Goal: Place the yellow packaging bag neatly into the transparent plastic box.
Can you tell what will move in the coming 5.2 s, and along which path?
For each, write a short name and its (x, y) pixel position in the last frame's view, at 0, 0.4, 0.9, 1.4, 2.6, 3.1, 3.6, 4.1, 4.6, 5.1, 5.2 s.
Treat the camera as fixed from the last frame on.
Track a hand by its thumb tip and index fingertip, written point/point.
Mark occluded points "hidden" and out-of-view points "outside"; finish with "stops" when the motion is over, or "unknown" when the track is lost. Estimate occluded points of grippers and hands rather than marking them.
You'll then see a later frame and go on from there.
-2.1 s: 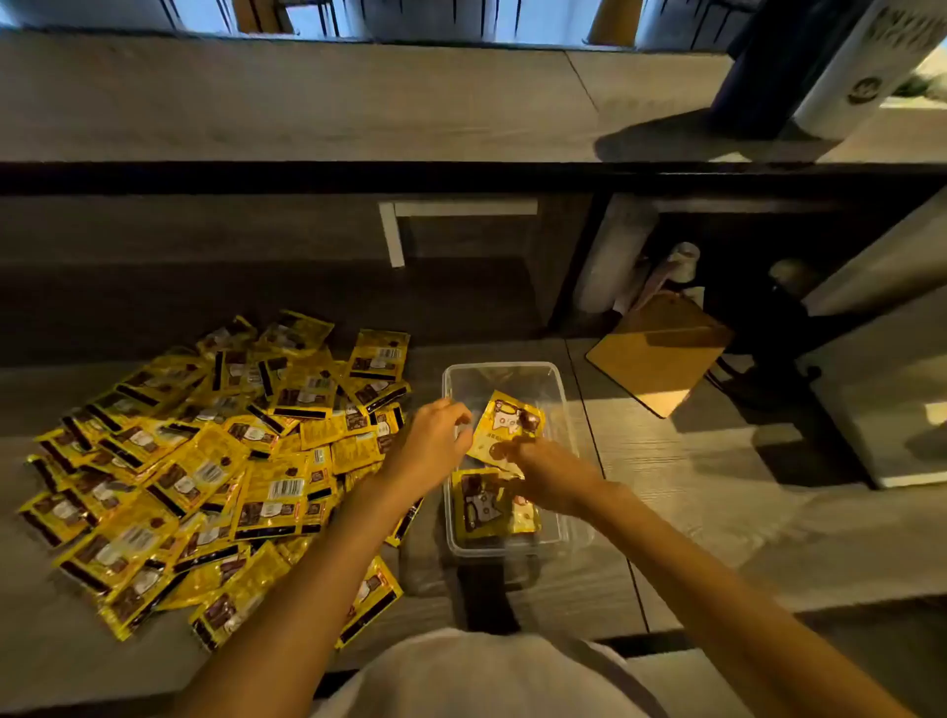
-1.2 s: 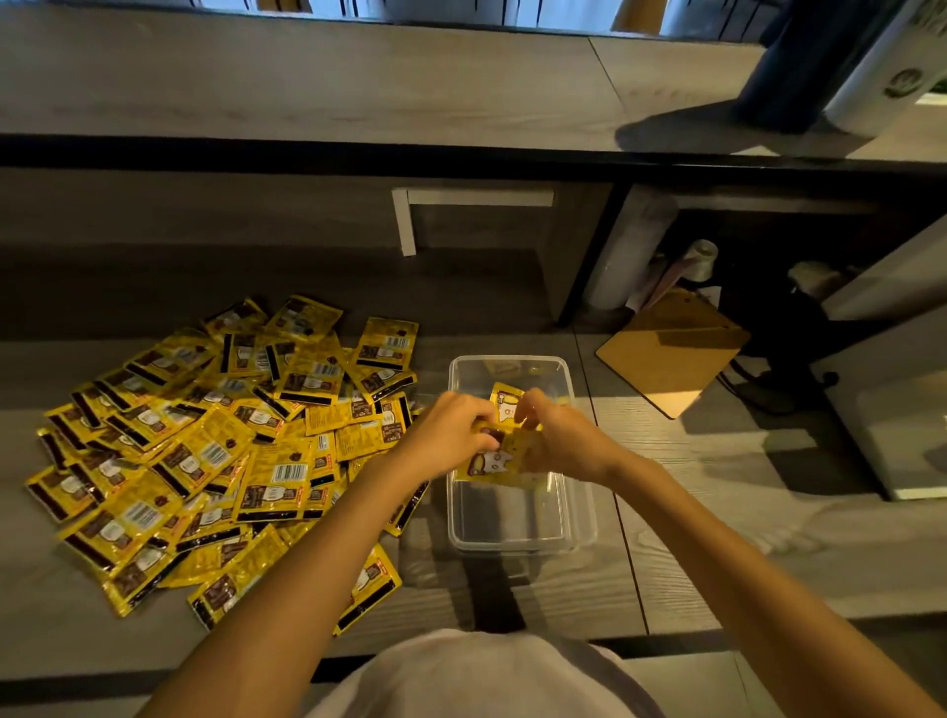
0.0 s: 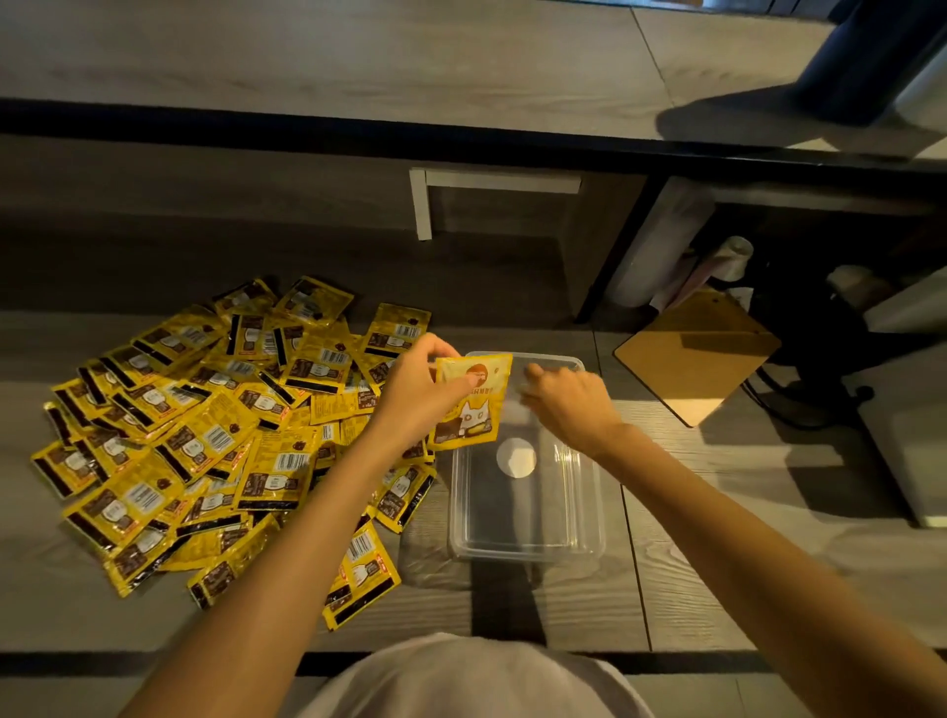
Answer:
yellow packet: (469, 401) (523, 461) (501, 512) (493, 538) (491, 537) (491, 537) (491, 537) (491, 537) (491, 537) hidden hidden
yellow packet: (543, 430) (564, 438) (545, 501) (540, 543) hidden (559, 543) (559, 543) (559, 543) (559, 543) hidden hidden
yellow packet: (277, 469) (277, 469) (277, 469) (277, 469) (287, 466) (285, 391) (489, 394) (509, 502) (511, 521) (502, 542) (505, 543)
yellow packet: (379, 425) (379, 425) (379, 425) (379, 425) (369, 428) (377, 358) (569, 368) (543, 448) (542, 503) (550, 543) (549, 543)
left hand: (479, 372)/(462, 364) (516, 450)/(525, 450) (502, 502)/(509, 514) (484, 556)/(476, 532) (324, 484)/(289, 449) (288, 384)/(285, 375) (477, 385)/(474, 371) (486, 477)/(511, 475) (512, 505)/(507, 509) (510, 529)/(510, 536) (505, 525)/(500, 554)
right hand: (518, 392)/(527, 370) (559, 414)/(555, 411) (552, 490)/(524, 459) (549, 540)/(538, 534) (404, 447)/(380, 395) (399, 359)/(402, 366) (570, 394)/(563, 351) (543, 468)/(549, 427) (545, 489)/(537, 490) (556, 530)/(530, 531) (557, 525)/(533, 534)

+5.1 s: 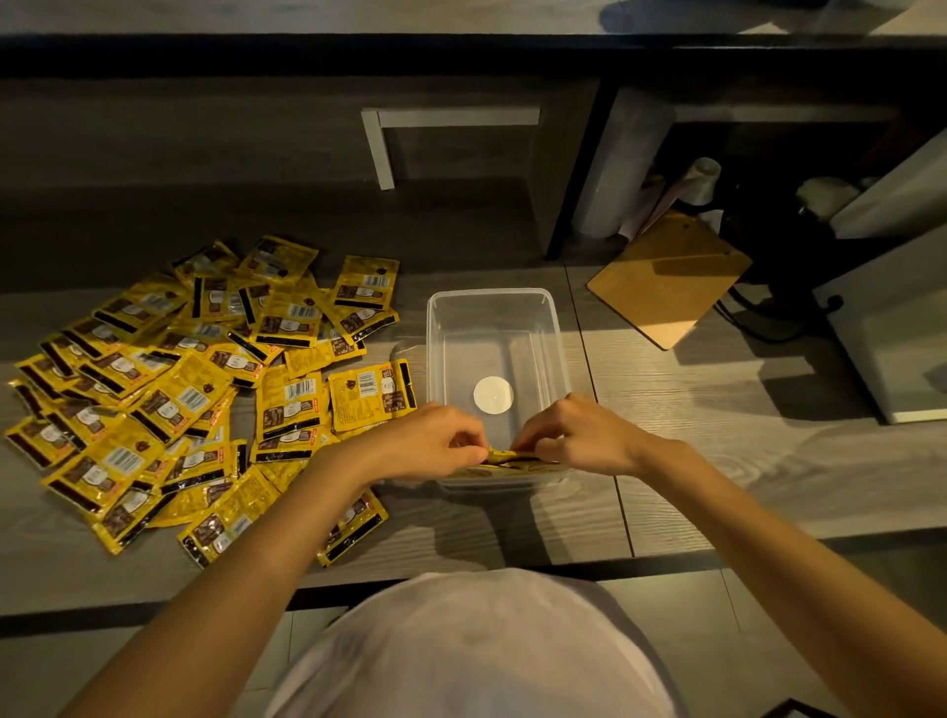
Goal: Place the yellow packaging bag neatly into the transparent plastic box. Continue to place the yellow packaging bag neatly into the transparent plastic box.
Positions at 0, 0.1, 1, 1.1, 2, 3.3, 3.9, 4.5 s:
transparent plastic box: (497, 385) (497, 385) (497, 385) (497, 385) (497, 385) (497, 385) (496, 380) (488, 319)
yellow packet: (290, 400) (290, 400) (288, 400) (290, 402) (301, 348) (480, 439) (482, 440) hidden
yellow packet: (371, 394) (371, 394) (361, 396) (365, 395) (401, 315) (528, 430) (524, 437) hidden
left hand: (486, 452)/(488, 460) (481, 447)/(478, 477) (314, 413)/(294, 380) (326, 425)/(286, 386) (280, 334)/(283, 361) (467, 440)/(469, 441) (472, 461)/(475, 430) (471, 398)/(475, 355)
right hand: (530, 446)/(508, 454) (531, 441)/(511, 456) (369, 395)/(369, 377) (379, 422)/(374, 381) (391, 303)/(391, 299) (541, 420)/(530, 418) (521, 466)/(507, 434) (511, 391)/(494, 346)

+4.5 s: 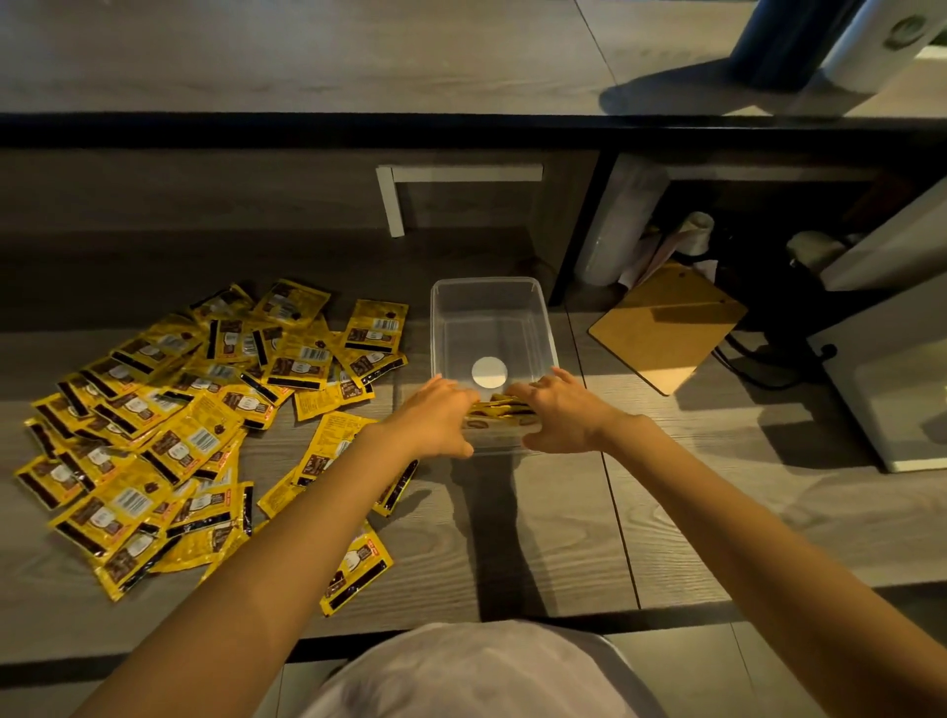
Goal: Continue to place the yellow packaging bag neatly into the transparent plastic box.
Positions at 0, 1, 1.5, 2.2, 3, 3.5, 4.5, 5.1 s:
yellow packet: hidden (192, 607) (268, 490) (328, 282) (491, 362) (474, 383) (479, 390) hidden
yellow packet: (336, 449) (338, 450) (379, 426) (459, 281) (524, 328) (515, 398) (521, 395) hidden
yellow packet: (301, 496) (301, 496) (301, 496) (301, 496) hidden hidden hidden (328, 468)
yellow packet: hidden hidden hidden (408, 463) (408, 463) (408, 463) (408, 463) (394, 447)
left hand: (478, 443)/(481, 400) (287, 544)/(244, 508) (326, 495)/(306, 434) (360, 288)/(354, 274) (485, 372)/(495, 370) (466, 392)/(463, 413) (477, 415)/(488, 362) (351, 477)/(328, 464)
right hand: (517, 436)/(500, 392) (343, 531)/(318, 471) (398, 459)/(374, 425) (453, 291)/(472, 256) (533, 339)/(535, 315) (493, 377)/(498, 383) (505, 371)/(504, 386) (386, 482)/(397, 443)

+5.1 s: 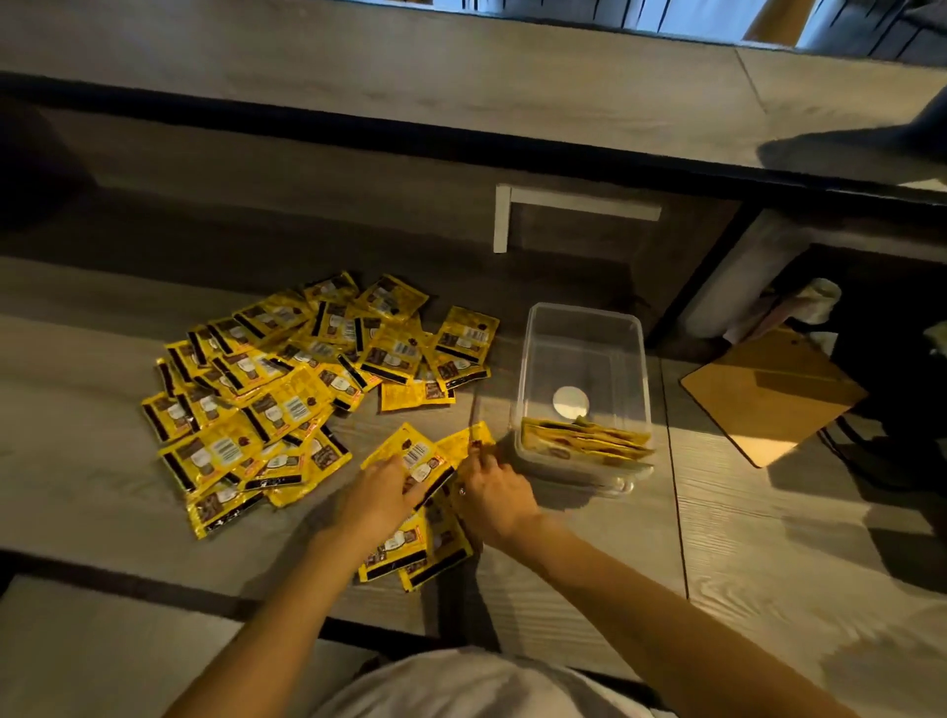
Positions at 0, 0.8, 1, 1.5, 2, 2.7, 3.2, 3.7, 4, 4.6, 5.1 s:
yellow packet: (408, 463) (376, 421) (387, 414) (368, 406) (441, 316) (570, 401) (559, 418) (561, 417) hidden hidden hidden
yellow packet: (468, 456) (458, 454) (463, 449) (495, 395) (535, 327) (605, 369) (602, 419) (604, 418) hidden hidden hidden
yellow packet: (392, 543) (392, 543) (392, 543) (392, 543) (392, 543) (392, 543) (392, 543) (392, 543) (392, 543) (363, 520) (346, 488)
yellow packet: (438, 545) (438, 545) (438, 545) (438, 545) (438, 545) (438, 545) (438, 545) (438, 545) (438, 545) (427, 519) (460, 497)
left hand: (423, 476)/(402, 458) (370, 393)/(369, 425) (379, 413)/(365, 389) (355, 372)/(351, 379) (433, 312)/(413, 289) (555, 391)/(567, 392) (564, 415)/(564, 422) (545, 393)/(565, 374) (421, 379)/(432, 369) (377, 497)/(358, 482) (389, 491)/(380, 448)
right hand: (455, 489)/(469, 453) (443, 491)/(460, 426) (452, 481)/(451, 417) (439, 452)/(448, 425) (526, 301)/(535, 271) (616, 352)/(611, 358) (610, 413)/(587, 411) (601, 408)/(585, 411) (504, 436)/(489, 406) (428, 529)/(412, 481) (437, 514)/(455, 451)

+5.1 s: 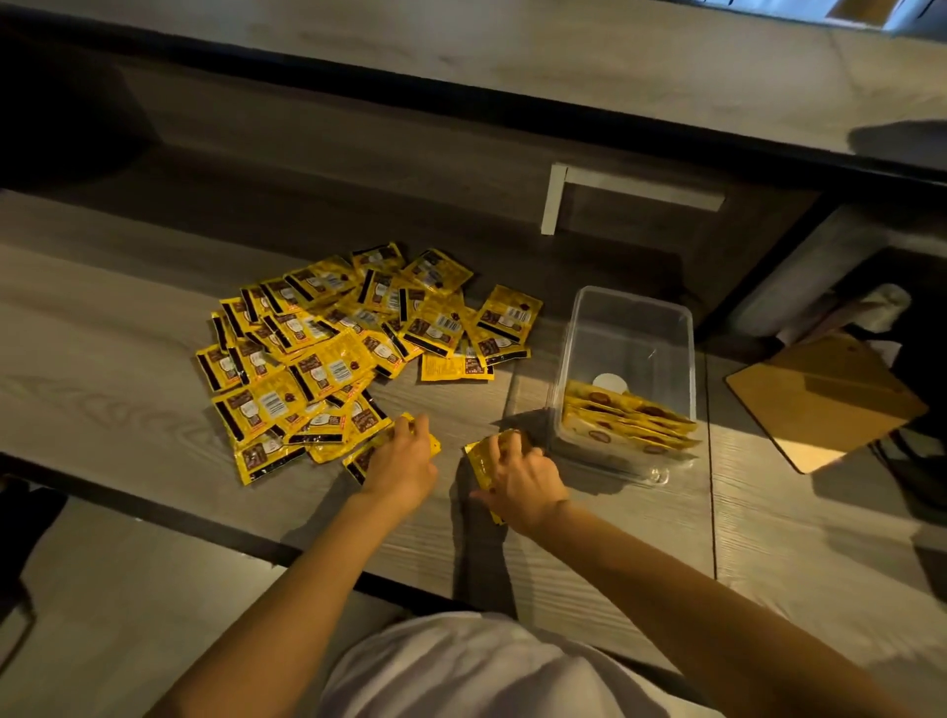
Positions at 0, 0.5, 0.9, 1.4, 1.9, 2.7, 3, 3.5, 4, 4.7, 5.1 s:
yellow packet: (389, 449) (408, 410) (425, 378) (612, 288) (611, 386) (597, 398) (597, 391) hidden hidden hidden hidden
yellow packet: (494, 471) (535, 464) (508, 399) (678, 307) (656, 385) (647, 406) (647, 400) hidden hidden hidden hidden
yellow packet: (330, 367) (330, 367) (330, 367) (330, 367) (330, 367) (330, 367) (330, 367) (330, 367) (336, 364) (425, 432) (424, 348)
yellow packet: (456, 367) (456, 367) (456, 367) (456, 367) (456, 367) (456, 367) (456, 367) (456, 367) (456, 374) (474, 392) (495, 344)
left hand: (425, 458)/(418, 416) (419, 399)/(424, 387) (430, 354)/(432, 342) (590, 281)/(611, 271) (609, 378)/(617, 380) (590, 374)/(591, 402) (590, 351)/(603, 346) (437, 367)/(440, 342) (413, 393)/(393, 349) (448, 457)/(416, 394) (420, 337)/(422, 349)
right hand: (470, 485)/(492, 426) (490, 473)/(488, 441) (505, 354)/(497, 356) (700, 298)/(702, 291) (660, 361)/(647, 359) (631, 378)/(619, 395) (640, 365)/(619, 387) (494, 378)/(483, 357) (477, 412)/(463, 381) (484, 411)/(478, 381) (501, 317)/(488, 331)

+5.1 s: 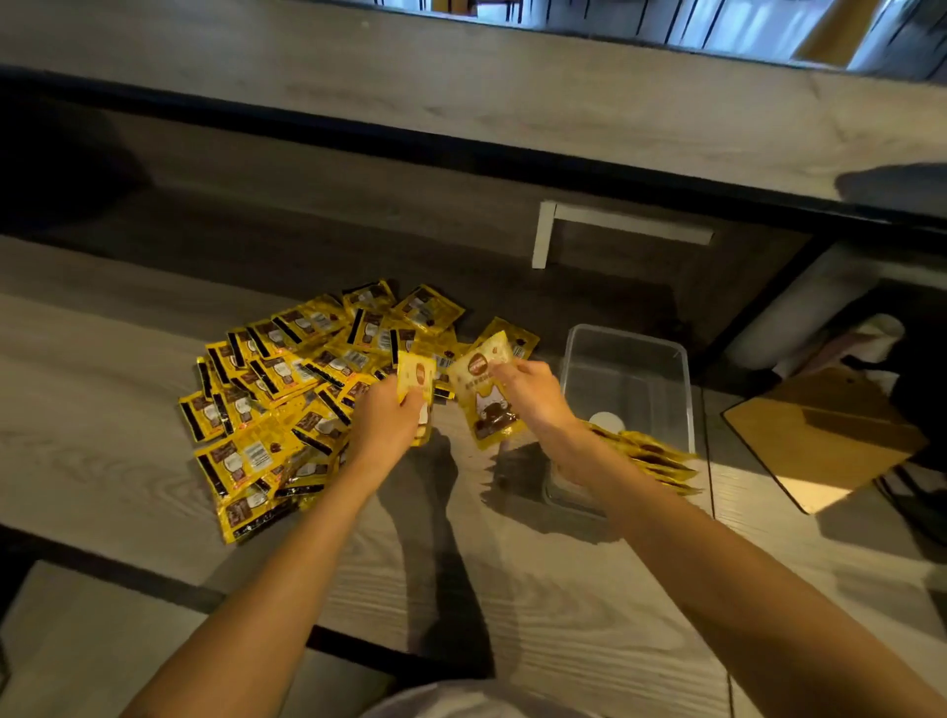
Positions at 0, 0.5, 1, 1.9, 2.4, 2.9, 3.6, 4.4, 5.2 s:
yellow packet: (414, 394) (582, 342) (614, 418) (611, 436) hidden hidden hidden hidden hidden
yellow packet: (487, 389) (663, 357) (650, 410) (649, 446) hidden hidden hidden hidden hidden
yellow packet: (431, 365) (431, 365) (431, 365) (431, 365) (431, 365) (431, 370) (429, 415) (505, 338) (603, 414)
yellow packet: (490, 378) (490, 378) (490, 378) (490, 378) (491, 378) (492, 378) (492, 429) (596, 338) (636, 395)
left hand: (411, 384)/(412, 395) (567, 326)/(570, 323) (589, 411)/(599, 414) (577, 452)/(592, 451) (528, 366)/(544, 350) (441, 414)/(436, 362) (443, 434)/(421, 382) (512, 307)/(511, 302) (597, 407)/(615, 406)
right hand: (492, 363)/(480, 376) (677, 318)/(674, 338) (670, 401)/(655, 398) (648, 424)/(640, 451) (604, 383)/(594, 392) (475, 418)/(478, 388) (469, 450)/(486, 398) (599, 308)/(590, 312) (655, 401)/(632, 387)

